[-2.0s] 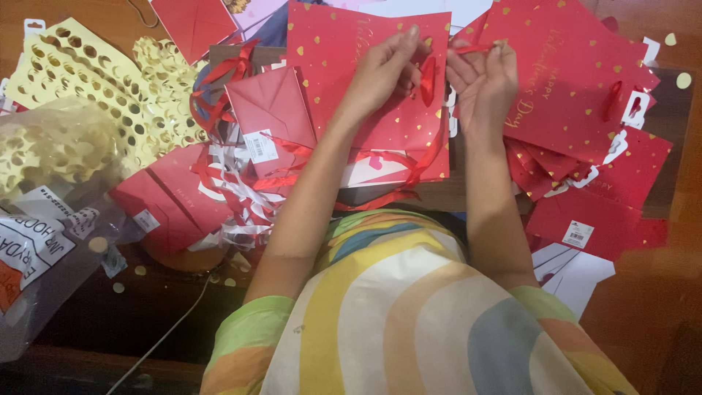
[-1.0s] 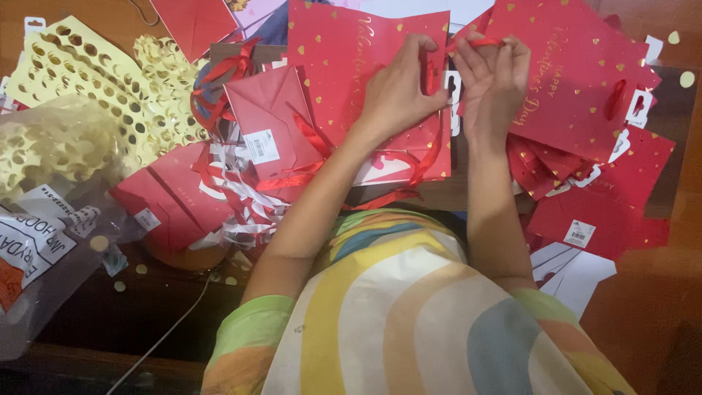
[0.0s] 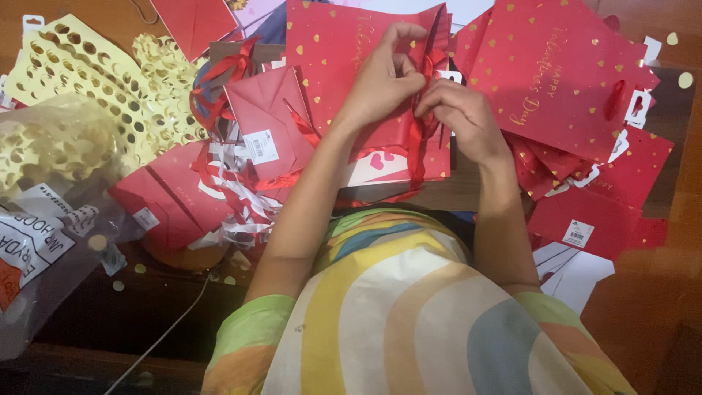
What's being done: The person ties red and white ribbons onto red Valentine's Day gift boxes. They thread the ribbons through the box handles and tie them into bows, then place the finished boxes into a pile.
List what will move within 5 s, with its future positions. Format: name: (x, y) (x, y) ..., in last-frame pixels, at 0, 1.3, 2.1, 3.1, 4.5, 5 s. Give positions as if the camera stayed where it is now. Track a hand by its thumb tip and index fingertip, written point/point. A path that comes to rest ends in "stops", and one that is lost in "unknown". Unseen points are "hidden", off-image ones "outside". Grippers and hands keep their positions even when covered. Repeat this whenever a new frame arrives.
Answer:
red Valentine's gift bag with gold hearts: (362, 75) (381, 84) (374, 79) (517, 81) (523, 85) (523, 85)
red ribbon: (424, 88) hidden (443, 58) hidden (577, 111) (577, 111)
red ribbon: hidden hidden hidden (287, 174) (436, 89) (463, 127)
left hand: (419, 80)/(423, 33) (438, 117)/(461, 37) (434, 96)/(451, 19) (374, 181)/(377, 171) (414, 105)/(416, 97) (434, 176)/(440, 166)
right hand: (441, 114)/(425, 114) (418, 95)/(426, 85) (420, 146)/(486, 33) (503, 100)/(522, 64) (483, 60)/(457, 55) (511, 41)/(497, 24)

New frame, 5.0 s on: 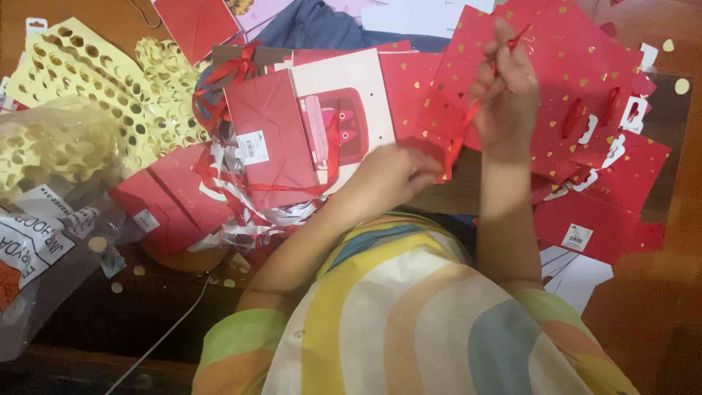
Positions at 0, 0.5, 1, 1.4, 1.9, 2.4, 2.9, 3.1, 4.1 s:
cream 'Packed with Love' gift bag: (313, 126) (313, 125) (326, 108) (353, 78) (350, 78) (348, 79) (353, 79) (354, 79) (354, 69)
red ribbon: (461, 132) (450, 165) (446, 181) (438, 192) (438, 190) (443, 185) (376, 75) (371, 66) (370, 71)
left hand: (433, 179)/(438, 170) (405, 139)/(379, 77) (382, 102)/(379, 64) (389, 88)/(391, 67) (388, 100)/(396, 86) (395, 107)/(396, 101) (351, 49)/(354, 47) (331, 31)/(334, 25) (343, 37)/(351, 31)
right hand: (509, 46)/(495, 29) (450, 63)/(427, 61) (421, 82)/(415, 71) (403, 101)/(403, 92) (402, 111)/(405, 105) (413, 107)/(411, 109) (415, 106)/(406, 95) (417, 107)/(408, 98) (420, 111)/(436, 53)

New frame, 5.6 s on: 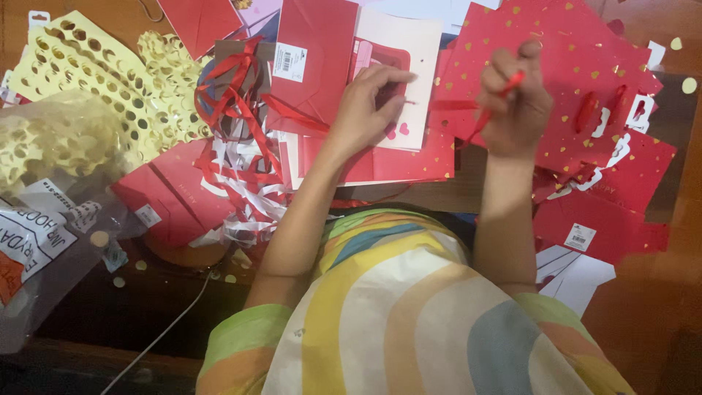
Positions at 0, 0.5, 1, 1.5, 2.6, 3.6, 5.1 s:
cream 'Packed with Love' gift bag: (353, 72) (351, 73) (352, 74) (352, 74) (355, 75) (354, 82) (358, 88)
red ribbon: (488, 104) (437, 123) (437, 108) (435, 112) (309, 116) (349, 133) (270, 149)
left hand: (398, 101)/(410, 77) (408, 102)/(401, 99) (408, 106)/(404, 103) (405, 108)/(409, 102) (406, 112)/(408, 105) (334, 164)/(334, 155) (238, 141)/(226, 142)
right hand: (523, 72)/(529, 59) (432, 109)/(435, 91) (429, 120)/(433, 100) (429, 125)/(431, 104) (437, 111)/(430, 89) (400, 153)/(396, 140) (258, 170)/(247, 162)

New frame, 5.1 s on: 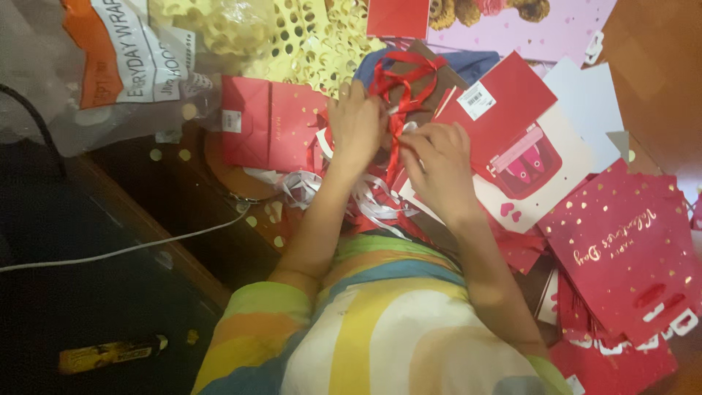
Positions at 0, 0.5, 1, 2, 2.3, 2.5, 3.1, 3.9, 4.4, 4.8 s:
cream 'Packed with Love' gift bag: (513, 143) (513, 143) (513, 143) (513, 143) (513, 143) (513, 143) (522, 143) (532, 137) (534, 137) (541, 137)
red ribbon: (396, 137) (401, 115) (407, 91) stops
white ribbon: hidden (439, 125) (567, 167) (568, 245) (551, 237) (557, 251) (609, 248) (539, 235) (528, 237) (533, 240)
white ribbon: hidden hidden hidden (546, 272) (544, 276) (560, 266) stops
left hand: (386, 115)/(377, 109) (444, 135)/(432, 130) (536, 198)/(527, 185) (597, 212)/(613, 210) (582, 178)/(570, 181) (591, 176)/(581, 177) (554, 219)/(556, 179) (540, 186)/(539, 186) (547, 189)/(551, 180) (560, 190)/(562, 188)
right hand: (404, 153)/(403, 141) (445, 147)/(442, 138) (565, 164)/(552, 150) (588, 215)/(585, 211) (615, 217)/(615, 203) (626, 225)/(624, 217) (685, 237)/(680, 227) (576, 201)/(586, 198) (555, 196)/(566, 194) (564, 198)/(578, 191)

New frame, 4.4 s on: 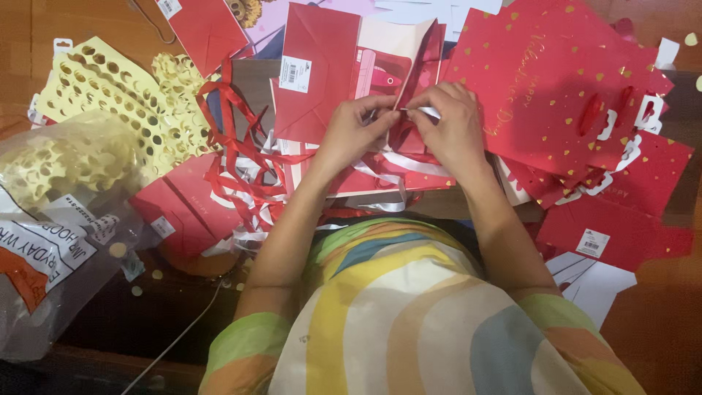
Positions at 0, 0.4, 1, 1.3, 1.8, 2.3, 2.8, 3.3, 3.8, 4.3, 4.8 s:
white ribbon: (417, 165) (420, 165) (406, 75) (388, 63) (393, 65) (395, 74) (398, 72) (397, 73) (397, 96) (393, 120) (383, 128)
left hand: (396, 115)/(400, 102) (404, 109)/(407, 104) (390, 47)/(392, 48) (375, 17)/(379, 21) (371, 12)/(381, 12) (373, 13)/(397, 7) (381, 25)/(401, 10) (390, 29)/(412, 14) (410, 50)/(405, 41) (410, 67)/(411, 67) (408, 63)/(407, 67)
right hand: (411, 114)/(416, 106) (418, 111)/(423, 97) (414, 121)/(417, 103) (416, 127)/(419, 92) (418, 115)/(418, 100) (416, 113)/(414, 108) (411, 123)/(426, 118) (410, 120)/(420, 98) (438, 94)/(441, 75) (431, 80)/(429, 68) (424, 73)/(423, 60)

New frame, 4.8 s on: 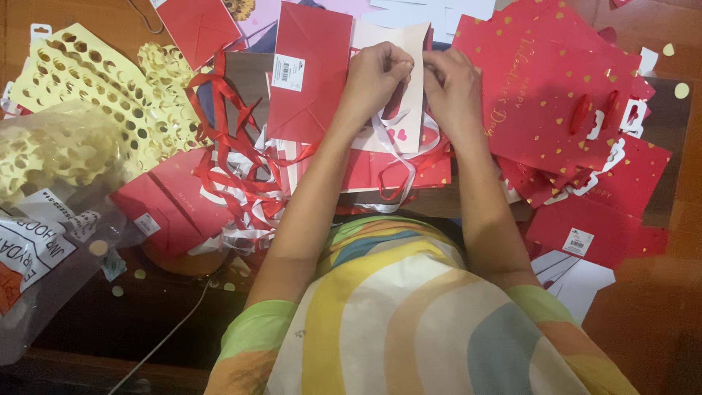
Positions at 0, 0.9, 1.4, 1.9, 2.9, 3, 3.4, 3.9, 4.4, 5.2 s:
cream 'Packed with Love' gift bag: (350, 77) (350, 75) (351, 74) (351, 77) (367, 115) (366, 114) (384, 55) (350, 105) stops
white ribbon: (382, 126) (408, 83) (413, 79) (409, 79) (417, 177) (412, 175) hidden hidden hidden hidden
white ribbon: (405, 191) (405, 191) (405, 191) (405, 191) hidden hidden hidden (428, 136) (450, 147) (436, 104)
left hand: (409, 62)/(407, 66) (404, 63)/(408, 54) (428, 99)/(407, 76) (413, 95)/(412, 51) (420, 143)/(417, 115) (420, 149)/(409, 115) (339, 96)/(347, 80) (314, 28)/(397, 2) (417, 62)/(427, 47) (440, 111)/(430, 94)
right hand: (424, 72)/(423, 59) (475, 41)/(469, 42) (486, 43)/(480, 39) (422, 125)/(419, 123) (431, 127)/(432, 90) (434, 114)/(435, 101) (471, 74)/(466, 76) (433, 103)/(445, 93) (486, 79)/(461, 80) (516, 59)/(482, 45)

